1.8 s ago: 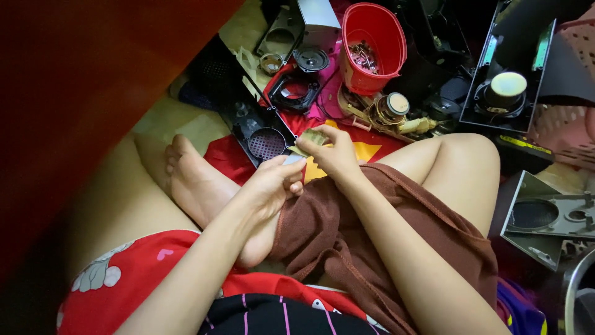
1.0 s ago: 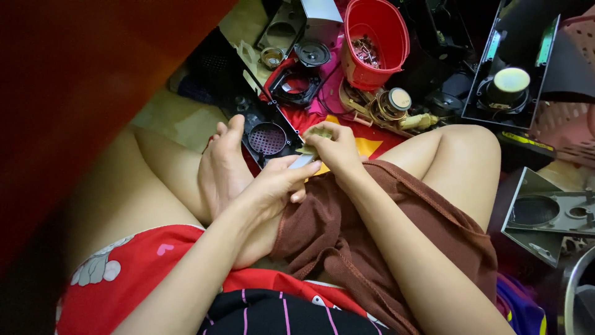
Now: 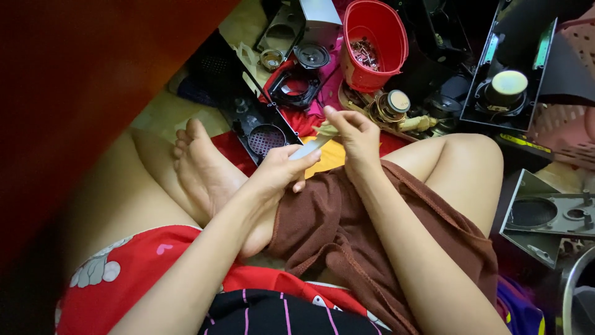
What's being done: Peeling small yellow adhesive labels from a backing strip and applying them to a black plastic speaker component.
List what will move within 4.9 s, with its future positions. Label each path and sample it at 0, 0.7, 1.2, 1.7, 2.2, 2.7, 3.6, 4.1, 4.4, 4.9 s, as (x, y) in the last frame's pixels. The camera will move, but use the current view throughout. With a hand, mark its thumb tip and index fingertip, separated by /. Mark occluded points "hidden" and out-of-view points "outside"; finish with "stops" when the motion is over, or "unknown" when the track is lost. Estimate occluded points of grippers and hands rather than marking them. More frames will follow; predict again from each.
small yellowish paper piece: (327, 131) (322, 133) (322, 135) (323, 136) (324, 133) (324, 137) (329, 136) (329, 137) (320, 147) (330, 141)
left hand: (321, 153)/(317, 157) (318, 155)/(316, 154) (314, 157)/(313, 153) (315, 160)/(314, 155) (318, 160)/(315, 153) (316, 162)/(316, 155) (317, 160)/(316, 155) (317, 160)/(315, 153) (314, 163)/(314, 155) (314, 156)/(313, 152)
right hand: (323, 107)/(329, 114) (309, 120)/(324, 118) (304, 129)/(317, 126) (307, 129)/(319, 126) (309, 127)/(322, 125) (309, 131)/(321, 130) (330, 125)/(333, 121) (330, 128)/(330, 124) (314, 139)/(314, 134) (330, 134)/(329, 127)

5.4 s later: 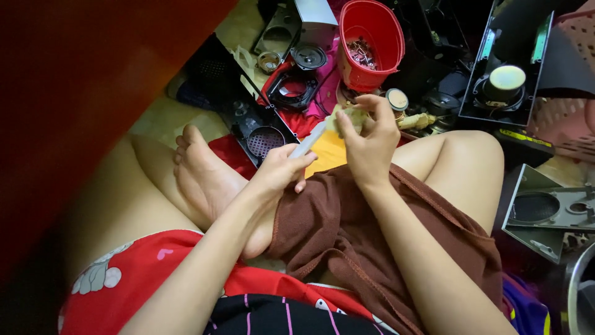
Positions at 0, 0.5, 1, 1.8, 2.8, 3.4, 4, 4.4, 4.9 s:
narrow white plastic piece: (308, 142) (295, 143) (292, 137) (301, 133) (302, 134) (294, 148) (302, 145) (303, 151) (297, 158)
small yellowish paper piece: (346, 120) (312, 130) (299, 139) (293, 154) (297, 150) (311, 136) (327, 125) (321, 136) (315, 140)
left hand: (315, 155)/(313, 156) (288, 126)/(293, 159) (284, 121)/(288, 147) (293, 131)/(302, 148) (291, 135)/(302, 150) (290, 136)/(295, 158) (297, 138)/(295, 160) (302, 141)/(299, 160) (304, 145)/(299, 161)
right hand: (342, 113)/(358, 99) (305, 132)/(323, 110) (301, 141)/(304, 131) (291, 158)/(297, 157) (289, 159)/(293, 154) (300, 139)/(306, 137) (325, 128)/(332, 107) (318, 138)/(311, 118) (307, 142)/(302, 129)

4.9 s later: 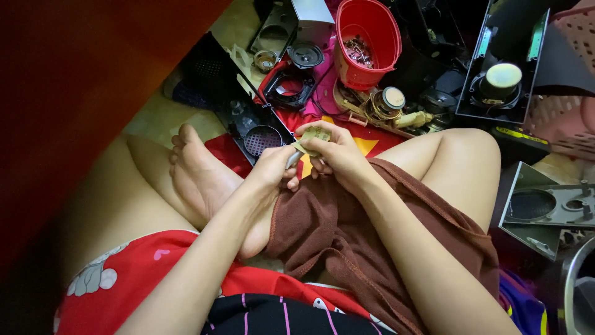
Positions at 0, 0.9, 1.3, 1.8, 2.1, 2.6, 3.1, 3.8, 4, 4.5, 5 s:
narrow white plastic piece: (295, 157) (298, 153) (293, 160) (299, 148) (306, 148) (307, 149) (300, 148) (301, 154) (303, 151) (297, 152) (304, 149)
small yellowish paper piece: (312, 140) (320, 134) (308, 144) (321, 135) (331, 133) (328, 134) (323, 137) (323, 137) (326, 132) (328, 126) (329, 132)
left hand: (301, 144)/(296, 161) (289, 134)/(292, 162) (298, 134)/(302, 159) (312, 140)/(301, 162) (320, 146)/(302, 164) (319, 152)/(303, 165) (313, 151)/(306, 156) (316, 158)/(309, 161) (317, 158)/(311, 162) (292, 137)/(302, 151) (309, 146)/(303, 150)
right hand: (304, 142)/(299, 128) (313, 136)/(306, 124) (297, 147)/(291, 139) (312, 138)/(309, 127) (328, 128)/(329, 122) (328, 127)/(327, 131) (314, 133)/(318, 129) (322, 129)/(325, 132) (324, 124)/(326, 129) (324, 115)/(324, 117) (322, 126)/(323, 122)

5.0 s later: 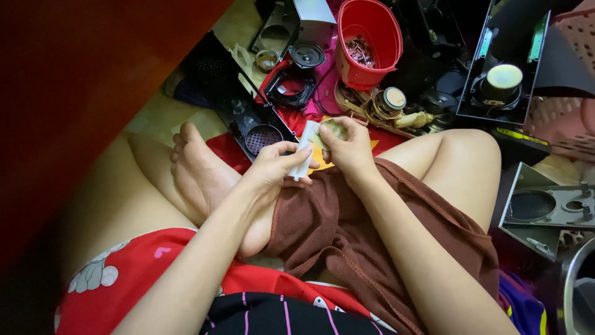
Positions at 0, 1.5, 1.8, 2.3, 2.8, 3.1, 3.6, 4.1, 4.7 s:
narrow white plastic piece: (305, 149) (310, 149) (309, 148) (298, 139) (305, 138) (305, 143) (308, 142) (316, 149) (290, 158)
small yellowish paper piece: (329, 132) (324, 138) (321, 142) (313, 156) (318, 149) (320, 140) (315, 141) (334, 127) (302, 154)
left hand: (310, 146)/(304, 151) (311, 150)/(314, 145) (310, 149)/(313, 143) (297, 140)/(300, 136) (298, 142)/(304, 137) (301, 148)/(307, 144) (308, 157)/(306, 139) (318, 160)/(318, 145) (283, 133)/(299, 138)
right hand: (323, 127)/(323, 123) (336, 120)/(333, 124) (329, 122)/(326, 124) (306, 134)/(306, 134) (314, 129)/(314, 133) (315, 124)/(318, 123) (309, 132)/(315, 123) (334, 119)/(340, 114) (297, 148)/(296, 136)

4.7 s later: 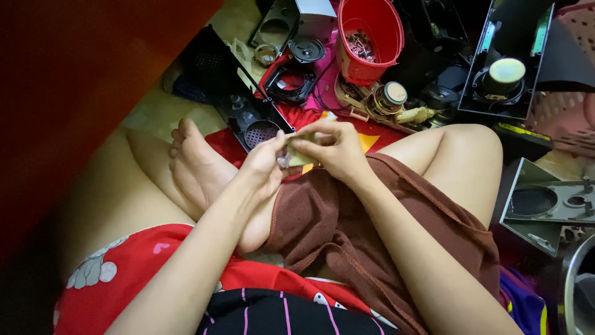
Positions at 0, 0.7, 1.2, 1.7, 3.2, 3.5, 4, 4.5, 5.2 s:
narrow white plastic piece: (290, 154) (305, 134) (299, 132) (303, 127) (320, 156) (315, 157) (284, 125) (305, 138) (306, 147)
small yellowish paper piece: (302, 150) (307, 146) (312, 142) (309, 142) (336, 120) (322, 130) (309, 142) (315, 139) (319, 136)
left hand: (283, 129)/(300, 134) (298, 140)/(300, 142) (297, 138)/(299, 138) (302, 135)/(305, 138) (318, 157)/(319, 158) (312, 150)/(315, 152) (282, 129)/(287, 132) (303, 139)/(308, 141) (299, 148)/(304, 150)
right hand: (297, 144)/(296, 132) (299, 137)/(300, 126) (304, 133)/(306, 124) (301, 132)/(302, 124) (335, 108)/(338, 103) (319, 119)/(320, 113) (301, 134)/(303, 125) (309, 125)/(317, 111) (311, 131)/(321, 114)

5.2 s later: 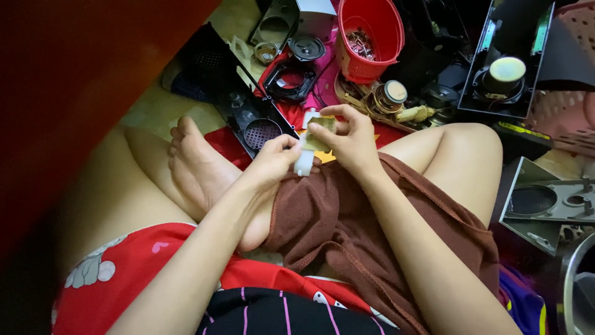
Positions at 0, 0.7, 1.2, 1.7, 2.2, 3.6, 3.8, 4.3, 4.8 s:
small yellowish paper piece: (320, 133) (312, 140) (325, 129) (331, 120) (325, 125) (312, 157) (313, 157) (307, 155) (322, 130)
left hand: (299, 144)/(305, 147) (292, 136)/(298, 141) (298, 136)/(306, 139) (288, 124)/(295, 138) (296, 135)/(300, 135) (300, 139)/(301, 145) (302, 140)/(303, 146) (298, 139)/(299, 143) (306, 144)/(308, 148)
right hand: (311, 127)/(322, 111) (302, 139)/(316, 119) (325, 122)/(342, 113) (330, 109)/(336, 109) (324, 115)/(331, 108) (306, 143)/(306, 136) (306, 145)/(306, 137) (303, 152)/(305, 137) (324, 121)/(328, 113)

